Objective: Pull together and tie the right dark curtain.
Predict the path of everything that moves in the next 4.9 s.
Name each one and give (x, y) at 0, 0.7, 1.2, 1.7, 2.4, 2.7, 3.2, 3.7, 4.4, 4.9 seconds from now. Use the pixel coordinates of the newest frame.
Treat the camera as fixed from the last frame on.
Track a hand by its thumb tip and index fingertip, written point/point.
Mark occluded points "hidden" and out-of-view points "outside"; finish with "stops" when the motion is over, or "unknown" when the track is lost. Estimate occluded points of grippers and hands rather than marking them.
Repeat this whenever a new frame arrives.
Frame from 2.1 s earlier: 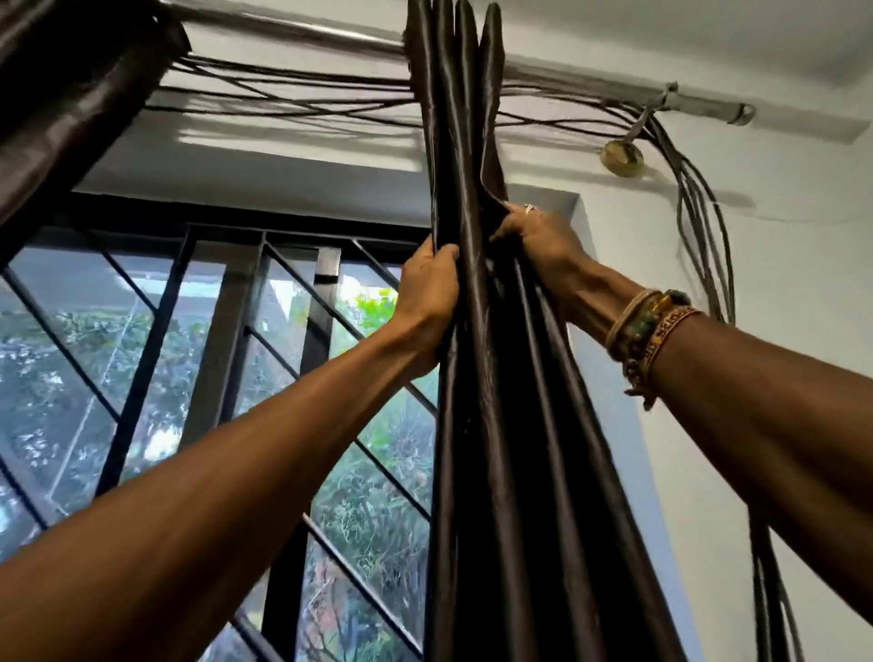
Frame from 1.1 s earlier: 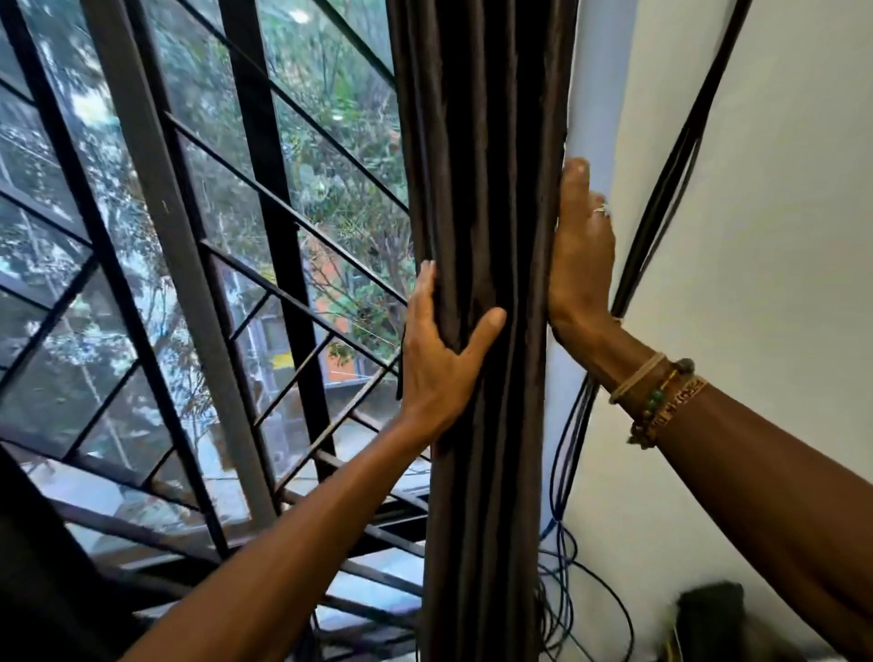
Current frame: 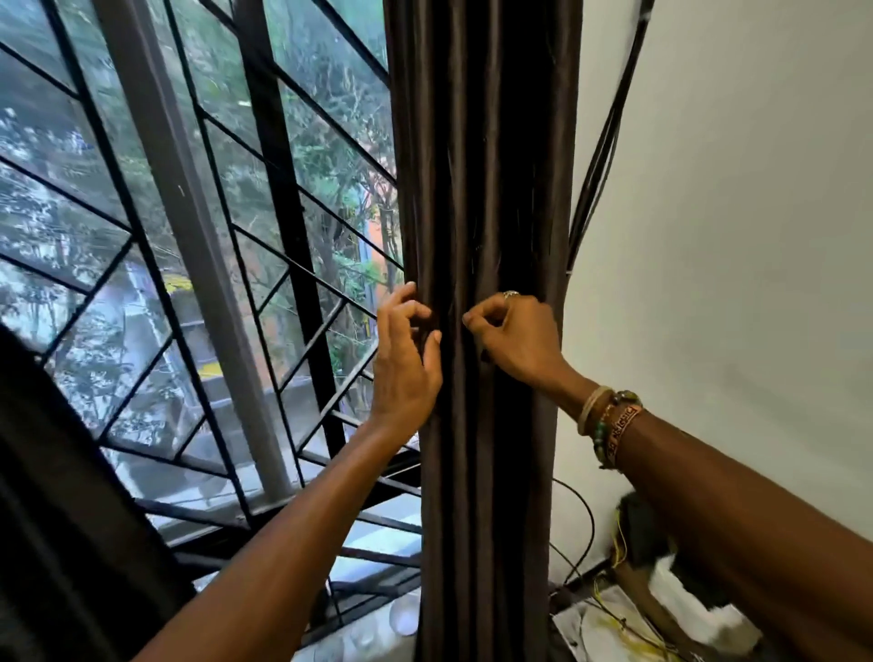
dark brown curtain: (480, 328) (477, 328) (477, 330) (473, 333) (481, 322) (486, 320) (484, 301) (461, 286) (461, 296) (453, 297)
left hand: (432, 336)/(428, 316) (427, 323)/(428, 311) (446, 313)/(416, 295) (411, 306)/(405, 306) (413, 290)/(404, 296) (447, 293)/(436, 282) (471, 304)/(468, 293) (429, 299)/(427, 282) (436, 304)/(442, 295) (408, 293)/(405, 286)
right hand: (463, 313)/(468, 316) (483, 324)/(479, 330) (475, 340)/(461, 338) (491, 330)/(532, 298) (520, 312)/(596, 272) (517, 323)/(506, 329) (544, 308)/(542, 287) (487, 262)/(448, 291) (484, 272)/(448, 287) (451, 306)/(469, 286)

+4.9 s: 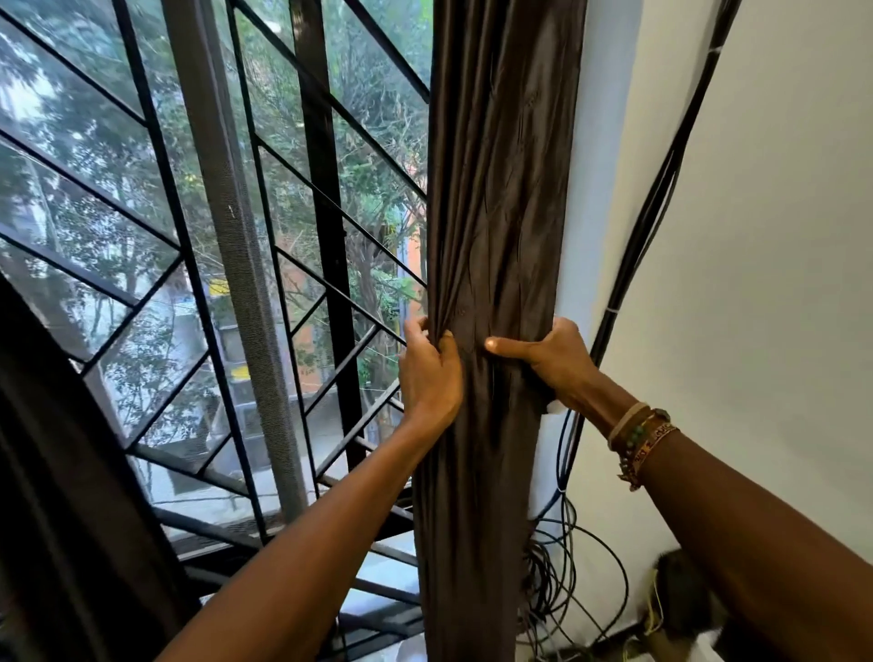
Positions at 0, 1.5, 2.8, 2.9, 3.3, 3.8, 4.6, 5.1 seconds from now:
dark brown curtain: (491, 334) (514, 346) (497, 341) (493, 343) (508, 349) (515, 342) (526, 351) (500, 332)
dark curtain tie strap: hidden (565, 400) (549, 420) (542, 411) (447, 358) (455, 353) (494, 369) (499, 393)
left hand: (444, 327)/(441, 320) (485, 359)/(477, 390) (526, 397)/(528, 428) (504, 402)/(521, 423) (438, 348)/(425, 347) (434, 347)/(433, 341) (486, 374)/(479, 372) (507, 395)/(497, 385)
right hand: (488, 344)/(508, 323) (535, 374)/(525, 379) (501, 401)/(500, 368) (503, 402)/(501, 369) (507, 391)/(510, 375) (508, 360)/(540, 359) (532, 363)/(568, 371) (509, 345)/(492, 400)

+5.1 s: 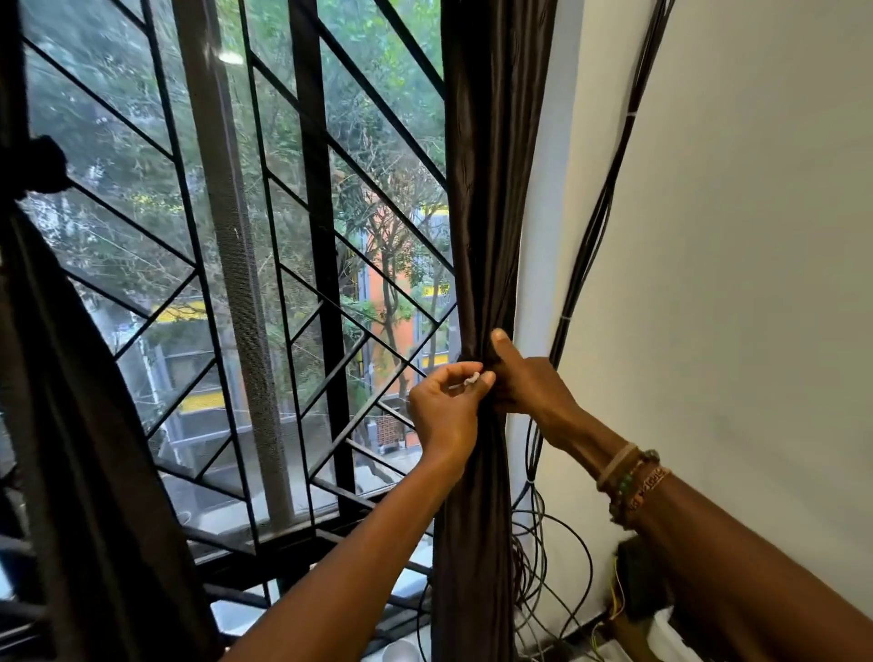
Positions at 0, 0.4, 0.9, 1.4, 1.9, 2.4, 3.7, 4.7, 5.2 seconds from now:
dark brown curtain: (482, 328) (476, 326) (485, 332) (489, 325) (490, 324) (489, 320) (495, 320) (506, 338) (490, 330)
dark curtain tie strap: (483, 375) (480, 387) (475, 368) (482, 345) (488, 352) (492, 355) (498, 380) (506, 360) (493, 350)
left hand: (490, 377)/(481, 368) (496, 411)/(483, 381) (469, 382)/(469, 375) (474, 357)/(471, 335) (480, 373)/(473, 357) (487, 358)/(488, 350) (484, 390)/(485, 386) (493, 377)/(483, 402) (525, 369)/(471, 351)
right hand: (490, 336)/(477, 384) (472, 361)/(474, 379) (476, 351)/(472, 355) (489, 344)/(501, 375) (495, 351)/(502, 378) (493, 349)/(499, 363) (499, 372)/(512, 371) (535, 332)/(541, 319) (502, 276)/(520, 274)

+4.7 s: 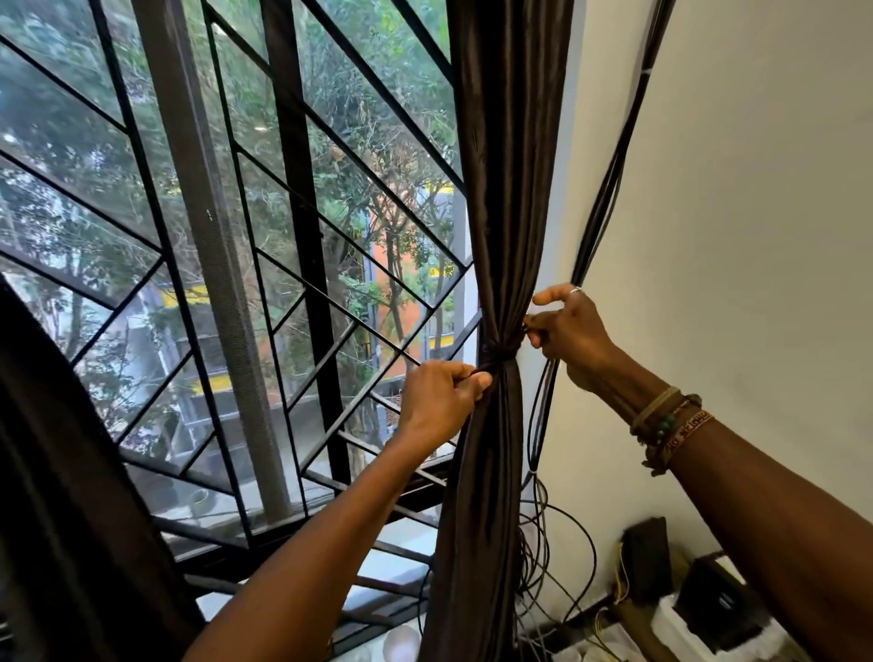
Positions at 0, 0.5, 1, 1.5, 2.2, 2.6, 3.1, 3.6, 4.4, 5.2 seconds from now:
dark brown curtain: (501, 328) (485, 320) (490, 320) (481, 314) (473, 338) (483, 333) (486, 335) (480, 319) (466, 340) (486, 370)
dark curtain tie strap: (501, 352) (487, 341) (488, 357) (492, 354) (484, 358) (481, 355) (481, 354) (482, 343) stops
left hand: (486, 372)/(475, 399) (521, 363)/(464, 341) (495, 386)/(490, 360) (504, 321)/(500, 324) (486, 315)/(494, 326) (481, 383)/(465, 390) (457, 370)/(455, 374) (485, 349)/(443, 309) (476, 257)/(477, 276) (508, 281)/(504, 293)
right hand: (533, 320)/(540, 306) (494, 259)/(516, 256) (471, 243)/(492, 256) (502, 341)/(491, 332) (500, 325)/(491, 342) (504, 322)/(507, 346) (506, 321)/(505, 340) (490, 337)/(463, 349) (444, 404)/(455, 398) (464, 442)/(484, 435)

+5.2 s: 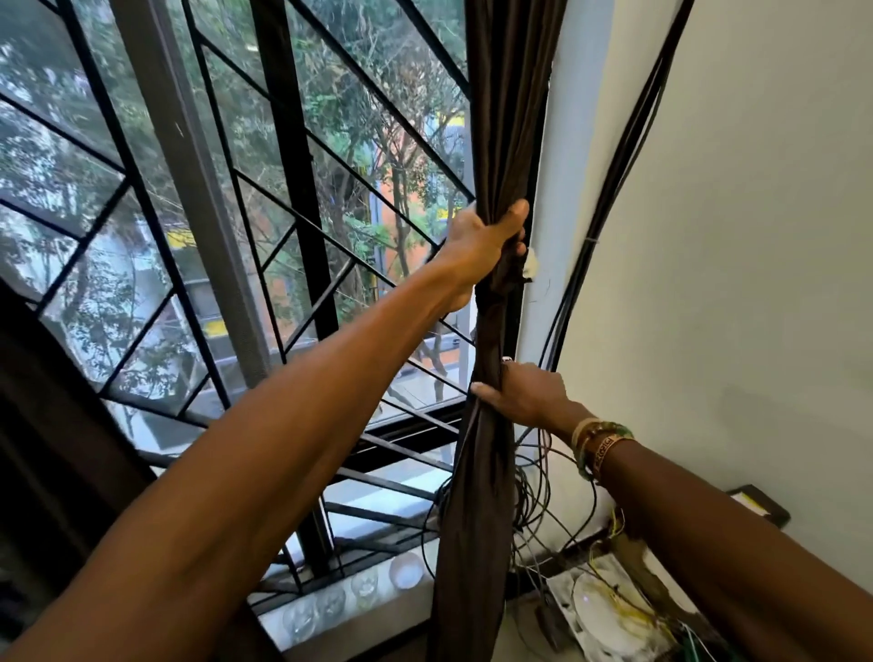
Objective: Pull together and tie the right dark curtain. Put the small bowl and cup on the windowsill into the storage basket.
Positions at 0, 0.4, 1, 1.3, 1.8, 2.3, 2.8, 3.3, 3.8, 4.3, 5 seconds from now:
dark brown curtain: (494, 314) (507, 330) (483, 327) stops
left hand: (523, 209)/(518, 224) (476, 314)/(457, 290) (345, 514)/(344, 501) (310, 485)/(305, 472) (314, 438)/(312, 391) (267, 452)/(268, 394) (245, 457)/(247, 395) (211, 512)/(206, 468) (263, 564)/(262, 530) (277, 573)/(267, 527) (274, 605)/(277, 564)
right hand: (468, 389)/(490, 382) (485, 338)/(508, 319) (412, 459)/(389, 435) (372, 439)/(364, 410) (329, 448)/(336, 386) (287, 471)/(305, 395) (286, 473)/(304, 397) (264, 510)/(287, 454) (267, 566)/(289, 524) (262, 574)/(295, 525) (292, 604)/(302, 569)

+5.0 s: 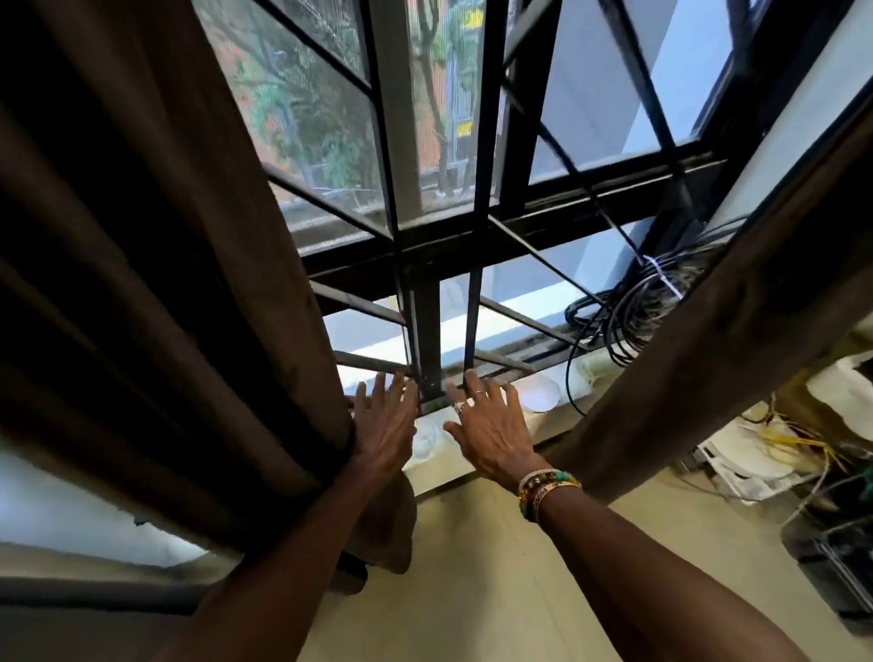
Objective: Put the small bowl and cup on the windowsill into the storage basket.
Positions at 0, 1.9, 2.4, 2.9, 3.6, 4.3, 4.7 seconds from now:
clear glass cup: hidden (417, 440) (457, 465) (675, 536) outside hidden hidden
clear glass cup: (424, 442) (455, 429) (503, 461) (819, 541) hidden hidden hidden
left hand: (413, 423)/(409, 376) (409, 453)/(411, 446) (443, 487)/(438, 483) (642, 591)/(636, 569) outside unknown
right hand: (447, 422)/(450, 380) (466, 451)/(458, 444) (524, 501)/(503, 487) (845, 617)/(809, 592) unknown

